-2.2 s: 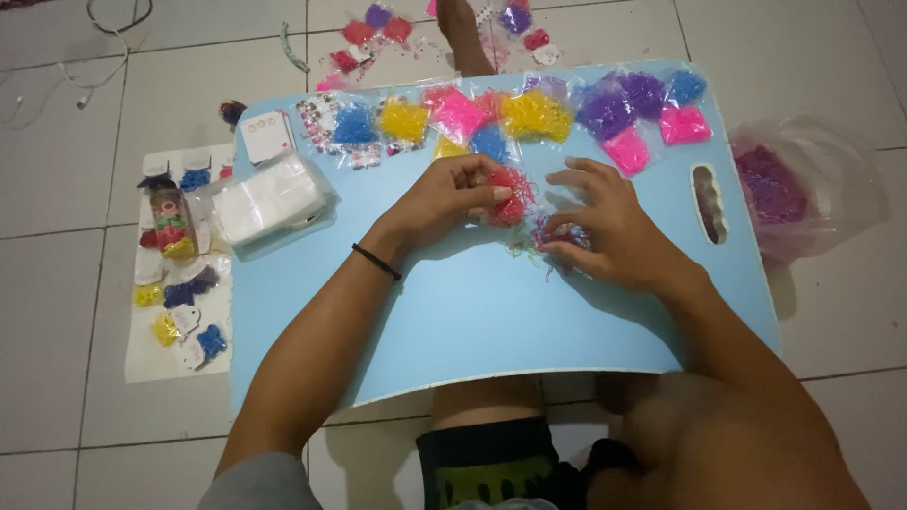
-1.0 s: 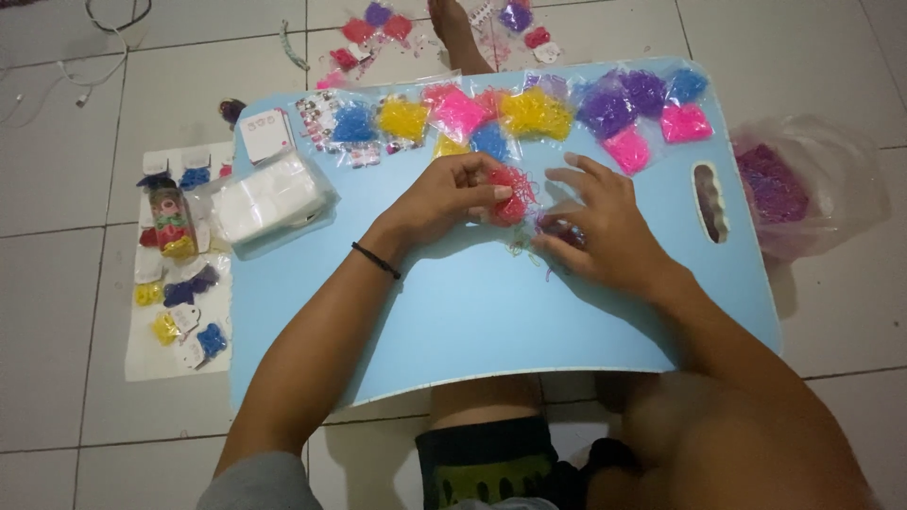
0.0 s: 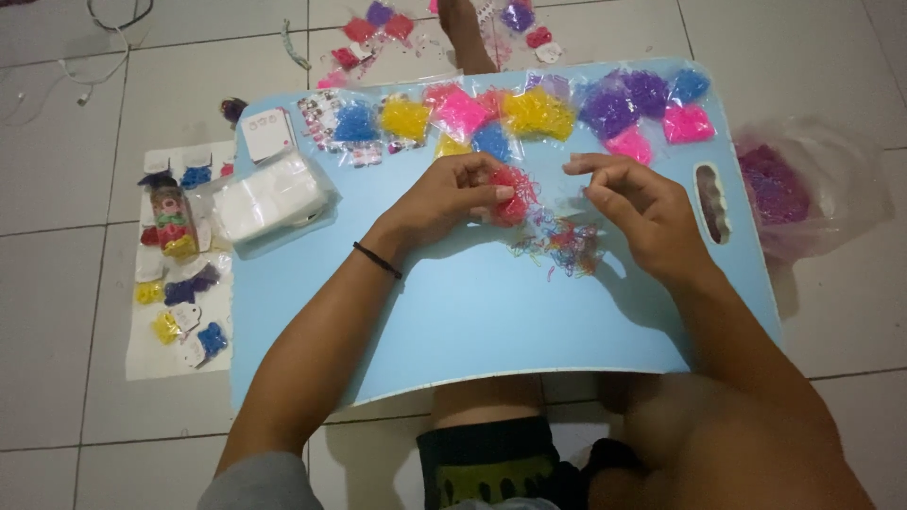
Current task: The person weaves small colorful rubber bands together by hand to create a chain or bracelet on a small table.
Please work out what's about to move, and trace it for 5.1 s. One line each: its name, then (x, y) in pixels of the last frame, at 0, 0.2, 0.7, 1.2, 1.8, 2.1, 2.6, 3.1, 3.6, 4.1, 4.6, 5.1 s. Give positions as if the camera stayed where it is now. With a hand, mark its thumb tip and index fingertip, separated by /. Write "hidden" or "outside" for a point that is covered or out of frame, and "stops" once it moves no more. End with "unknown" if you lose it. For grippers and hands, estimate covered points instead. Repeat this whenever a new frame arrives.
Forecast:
right hand: (595, 188)/(589, 200) (600, 185)/(592, 201) (594, 192)/(603, 192) (595, 193)/(592, 182) (605, 178)/(604, 168) (599, 191)/(597, 182) (538, 223)/(544, 211) (567, 215)/(572, 213) (586, 206)/(585, 192) (600, 189)/(602, 172) (593, 199)/(608, 187) (595, 199)/(610, 187)

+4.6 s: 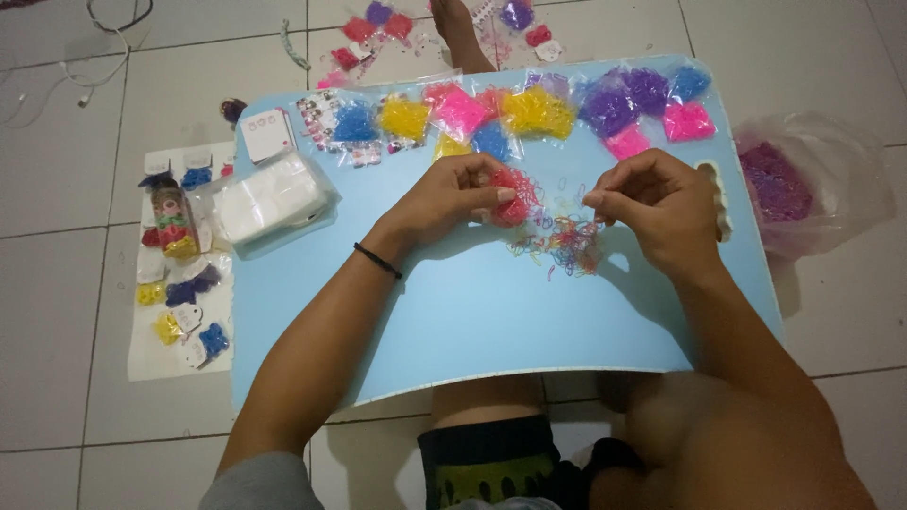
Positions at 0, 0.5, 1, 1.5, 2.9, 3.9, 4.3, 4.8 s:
bunch of red rubber bands: (512, 197) (513, 197) (498, 176) (508, 187) stops
left hand: (506, 202)/(512, 182) (507, 201)/(510, 180) (492, 182)/(501, 161) (501, 191)/(509, 170) stops
right hand: (595, 198)/(610, 185) (597, 198)/(612, 185) (575, 216)/(575, 204) (539, 219)/(540, 209) (565, 214)/(568, 205) (576, 205)/(572, 198) (594, 189)/(588, 186) (584, 202)/(583, 193)

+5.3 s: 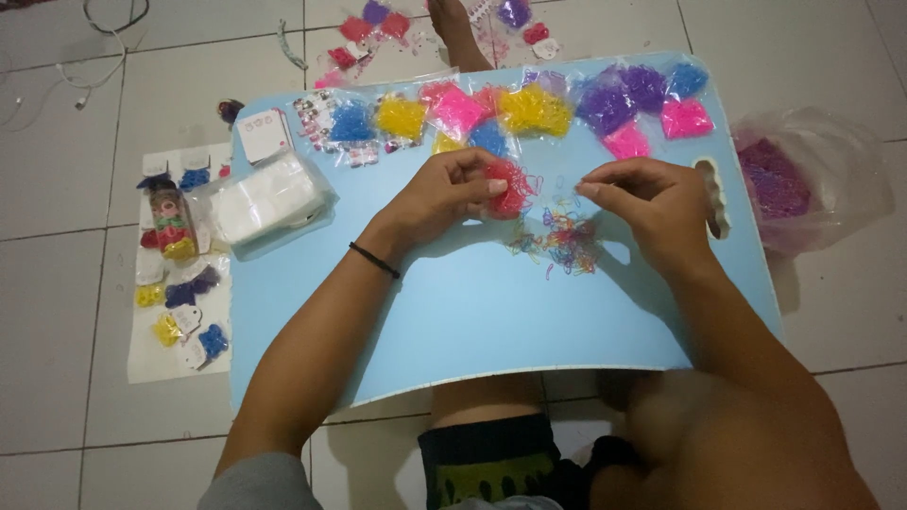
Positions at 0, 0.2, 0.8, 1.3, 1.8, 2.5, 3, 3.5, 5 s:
bunch of red rubber bands: (507, 188) (511, 194) (513, 197) (512, 201) (511, 202) (514, 205) (514, 205) (514, 207) (505, 194)
left hand: (501, 190)/(507, 172) (502, 199)/(508, 177) (506, 202)/(511, 180) (510, 207)/(515, 183) (509, 210)/(514, 186) (510, 212)/(517, 186) (511, 212)/(516, 189) (511, 214)/(517, 188) (507, 208)/(512, 180)
right hand: (588, 191)/(590, 178) (603, 182)/(608, 164) (588, 189)/(566, 190) (557, 227)/(522, 201) (550, 237)/(526, 219) (551, 235)/(535, 231) (551, 232)/(538, 198) (561, 213)/(554, 216) (565, 202)/(564, 194)

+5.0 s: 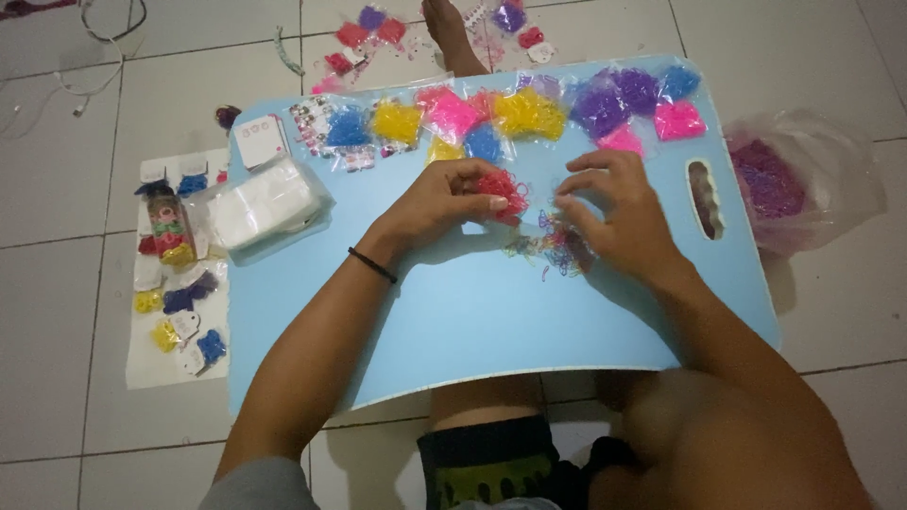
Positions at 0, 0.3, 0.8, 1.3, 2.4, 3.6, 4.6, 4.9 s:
right hand: (561, 202)/(560, 194) (541, 223)/(545, 214) (556, 213)/(558, 210) (551, 221)/(548, 207) (595, 177)/(579, 175) (512, 247)/(506, 238) (592, 172)/(582, 164) (529, 237)/(528, 227)

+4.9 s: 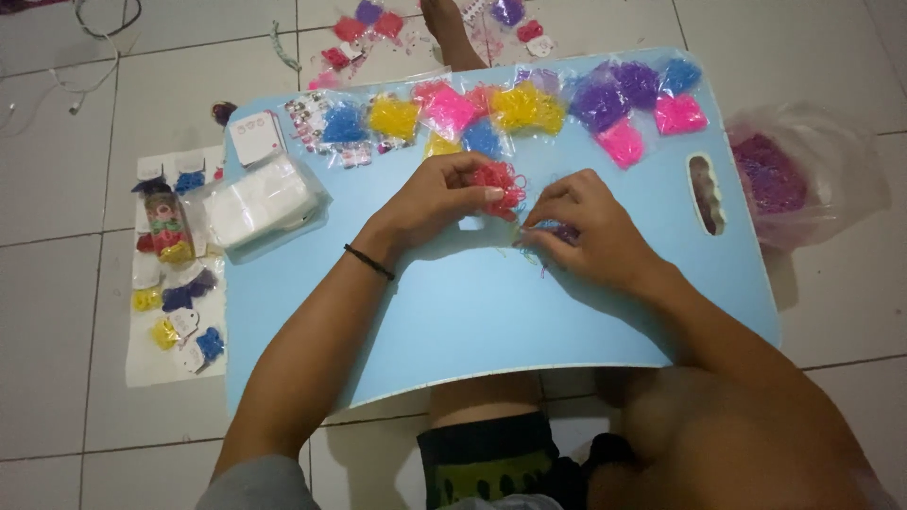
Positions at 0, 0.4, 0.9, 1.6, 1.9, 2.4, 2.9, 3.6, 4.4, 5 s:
bunch of red rubber bands: (497, 190) (500, 191) (499, 192) (501, 195) (506, 201) (503, 207) (507, 208) (504, 212) (503, 209) (508, 202)
left hand: (501, 202)/(504, 175) (501, 202)/(506, 177) (502, 205)/(508, 177) (508, 208)/(512, 182) (509, 215)/(516, 188) (507, 223)/(516, 194) (508, 223)/(518, 196) (506, 226)/(516, 200) (508, 224)/(516, 196) (510, 217)/(519, 189)
right hand: (529, 234)/(527, 224) (518, 247)/(520, 243) (550, 220)/(547, 213) (594, 171)/(600, 155) (578, 182)/(582, 171) (547, 214)/(522, 207) (546, 224)/(521, 199) (529, 238)/(522, 203) (528, 234)/(521, 205) (531, 226)/(520, 199)

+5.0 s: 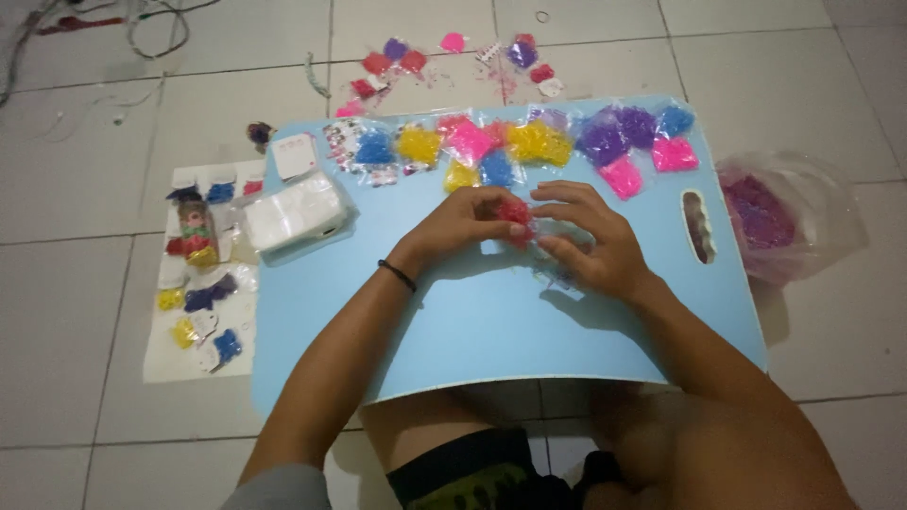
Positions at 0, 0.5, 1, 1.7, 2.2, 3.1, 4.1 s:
right hand: (538, 242)/(529, 217) (544, 227)/(535, 227) (591, 206)/(595, 192) (570, 183)/(593, 230) (561, 197)/(583, 241) (589, 167)/(615, 177) (599, 173)/(611, 185)

